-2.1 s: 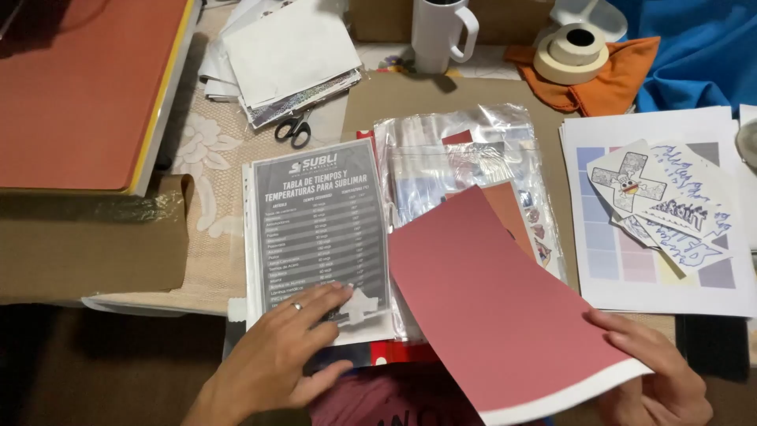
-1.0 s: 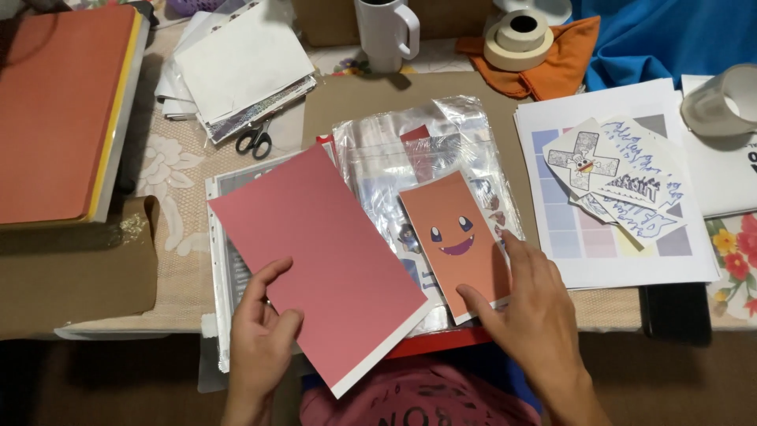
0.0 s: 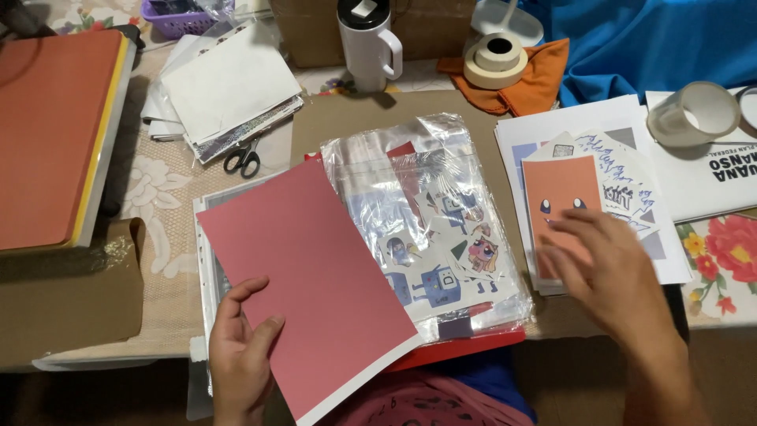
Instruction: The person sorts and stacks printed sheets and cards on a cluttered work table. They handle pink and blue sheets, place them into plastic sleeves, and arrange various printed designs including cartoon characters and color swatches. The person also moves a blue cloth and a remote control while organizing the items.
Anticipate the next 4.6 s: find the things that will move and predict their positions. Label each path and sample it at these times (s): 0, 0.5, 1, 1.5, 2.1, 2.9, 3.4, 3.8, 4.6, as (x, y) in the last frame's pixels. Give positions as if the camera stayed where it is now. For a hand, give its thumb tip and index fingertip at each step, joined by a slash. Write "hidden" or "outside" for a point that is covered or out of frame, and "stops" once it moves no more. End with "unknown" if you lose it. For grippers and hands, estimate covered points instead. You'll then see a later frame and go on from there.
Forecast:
pink sheet with white edge: (310, 284) (273, 271) (232, 227) (203, 208) (152, 116) (49, 340) (68, 339) (257, 296) (396, 255)
plastic sleeve with cartoon cutouts: (426, 231) (426, 236) (423, 235) (421, 233) (418, 244) (389, 247) (283, 279) (274, 283) (274, 283)
dark purple and red paper strips: (454, 323) (454, 323) (454, 323) (454, 323) (454, 323) (454, 323) (454, 323) (447, 263) (366, 307)
left hand: (277, 319)/(262, 283) (260, 315)/(214, 276) (237, 282)/(188, 254) (218, 257)/(161, 239) (193, 183)/(118, 169) (82, 397)/outside (92, 386)/outside (240, 332)/(204, 289) (363, 261)/(357, 242)
right hand: (541, 258)/(545, 232) (444, 170)/(423, 129) (428, 104)/(426, 95) (423, 113)/(421, 96) (427, 153)/(424, 151) (404, 161)/(401, 165) (312, 189)/(300, 151) (429, 246)/(446, 178) (363, 315)/(349, 254)

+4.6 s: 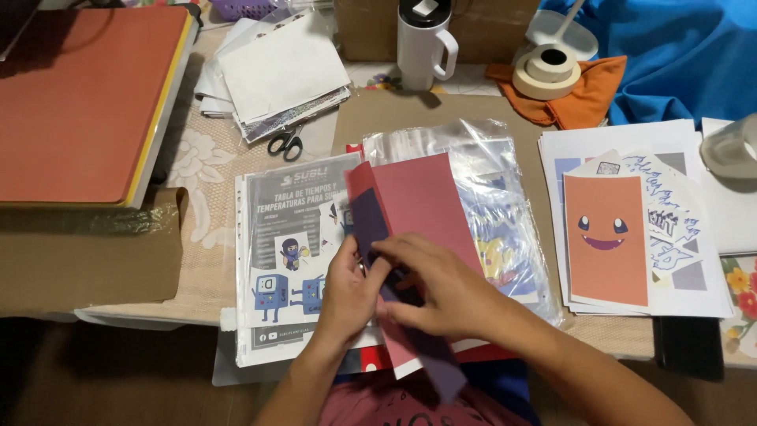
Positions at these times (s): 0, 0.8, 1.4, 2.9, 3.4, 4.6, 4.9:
pink sheet with white edge: (423, 251) (467, 327) (352, 246) (85, 343) (222, 116) (382, 42) (405, 59)
dark purple and red paper strips: (402, 290) (423, 313) (324, 283) (108, 399) (216, 176) (373, 80) (391, 91)
plastic sleeve with blue cartoon print: (491, 231) (491, 231) (460, 238) (336, 257) stops
left hand: (391, 252)/(386, 234) (424, 281)/(432, 279) (319, 258)/(310, 242) (14, 380)/(31, 383) (214, 148)/(206, 145) (351, 62)/(349, 66) (379, 71)/(374, 75)
right hand: (387, 303)/(380, 242) (423, 249)/(427, 190) (489, 188)/(523, 151) (405, 274)/(394, 234) (448, 165)/(460, 113) (455, 176)/(460, 174) (459, 167)/(464, 166)

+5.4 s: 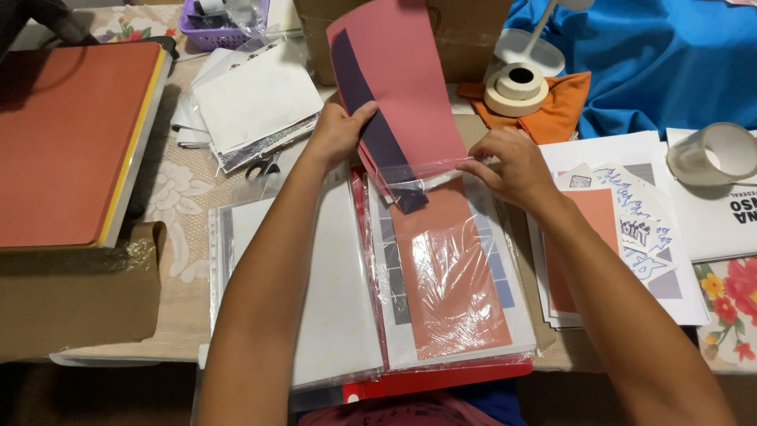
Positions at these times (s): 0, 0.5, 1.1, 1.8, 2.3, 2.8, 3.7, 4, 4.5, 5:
pink sheet with white edge: (396, 95) (446, 184) (457, 243) (458, 258) stops
dark purple and red paper strips: (376, 124) (411, 203) (423, 258) (418, 265) stops
left hand: (374, 112)/(371, 115) (409, 154)/(406, 152) (407, 167)/(412, 164) (403, 182)/(400, 180) (403, 182)/(397, 170) (393, 187)/(391, 146) (384, 167)/(385, 165) (380, 175)/(371, 165) (363, 142)/(367, 126) (449, 221)/(401, 160)
right hand: (459, 161)/(470, 158) (458, 149)/(468, 145) (456, 154)/(465, 153) (470, 149)/(468, 131) (480, 146)/(472, 128) (455, 214)/(455, 186) (460, 213)/(458, 189) (463, 213)/(460, 190) (463, 214)/(471, 182) (436, 223)/(469, 171)

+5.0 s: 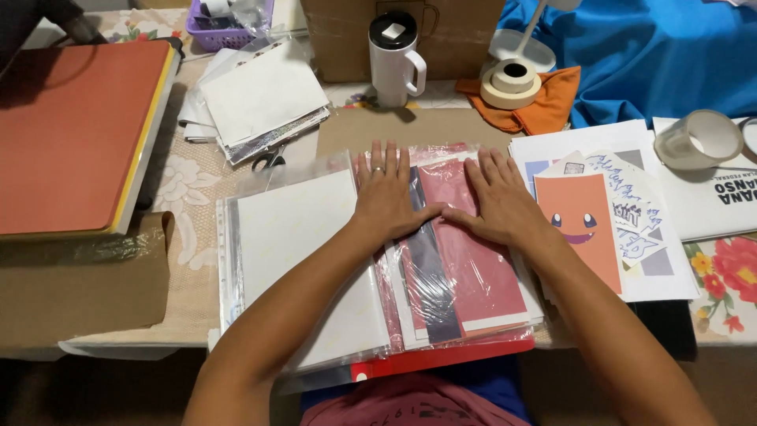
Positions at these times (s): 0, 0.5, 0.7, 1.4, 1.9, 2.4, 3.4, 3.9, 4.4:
orange cup stuffed with plastic: hidden hidden hidden outside outside outside (495, 99) (445, 85) (447, 81)
left hand: (450, 209)/(403, 153) (450, 217)/(410, 165) (468, 239)/(433, 178) (448, 262)/(427, 200) (567, 283)/(506, 247) (497, 321)/(451, 294) (481, 127)/(462, 129) (455, 128)/(426, 134) (521, 215)/(489, 210)
right hand: (437, 212)/(468, 163) (454, 182)/(481, 144) (464, 242)/(484, 189) (464, 313)/(481, 253) (705, 232)/(700, 205) outside (569, 151)/(551, 115) (726, 70)/(743, 39) (724, 40)/(731, 21)

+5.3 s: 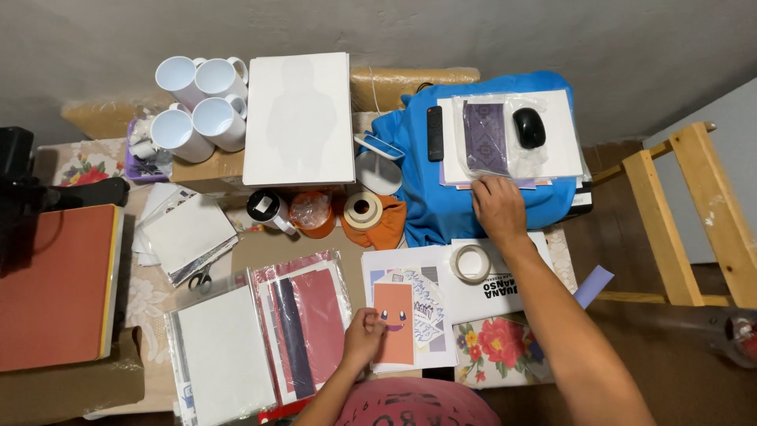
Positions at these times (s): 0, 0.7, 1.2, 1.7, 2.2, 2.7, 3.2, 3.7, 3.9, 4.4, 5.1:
black computer mouse: (529, 128) (529, 128) (529, 128) (529, 128) (529, 128) (527, 124) (540, 131) (567, 103) (447, 197) (396, 209) (395, 217)
purple patterned item in clear bag: (486, 138) (493, 139) (489, 138) (486, 136) (488, 147) (488, 147) (488, 147) (488, 147) (488, 147) (488, 147) (493, 165)
left hand: (381, 323)/(379, 313) (446, 176)/(431, 177) (441, 176)/(442, 176) (440, 177)/(442, 177) (439, 177)/(441, 178) (451, 201)/(442, 194) (403, 287)/(403, 288) (365, 327)/(365, 328) (356, 333)/(355, 332) (345, 340)/(346, 341) (401, 293)/(401, 296)
right hand: (474, 190)/(473, 184) (495, 187)/(503, 179) (481, 186)/(480, 163) (475, 182)/(472, 178) (466, 181)/(471, 181) (505, 142)/(523, 127) (530, 141)/(549, 133) (553, 121)/(583, 105) (437, 214)/(453, 189) (385, 220)/(400, 204) (515, 213)/(501, 200)

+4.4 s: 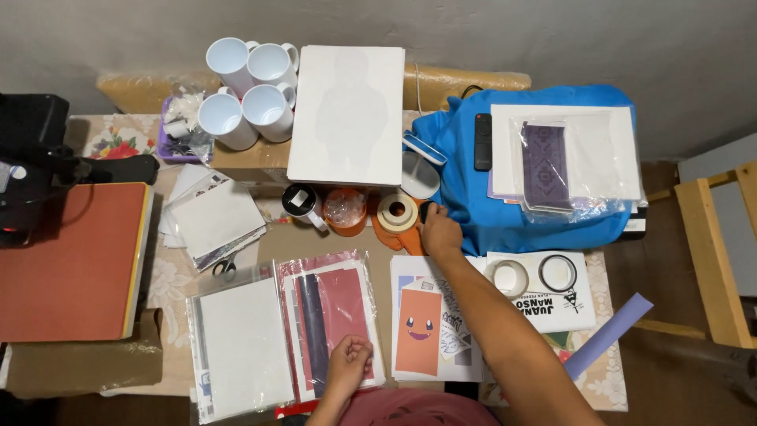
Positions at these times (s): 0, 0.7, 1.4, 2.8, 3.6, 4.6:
purple patterned item in clear bag: (545, 167) (549, 182) (415, 155) (341, 107) stops
left hand: (370, 345)/(370, 345) (437, 304)/(435, 308) (412, 163)/(405, 159) (466, 309)/(467, 296) (506, 201)/(492, 184) (570, 179)/(569, 169)
right hand: (417, 224)/(435, 209) (565, 233)/(552, 219) (497, 322)/(504, 307) (516, 195)/(517, 192) (608, 195)/(632, 190) (652, 137)/(661, 134)

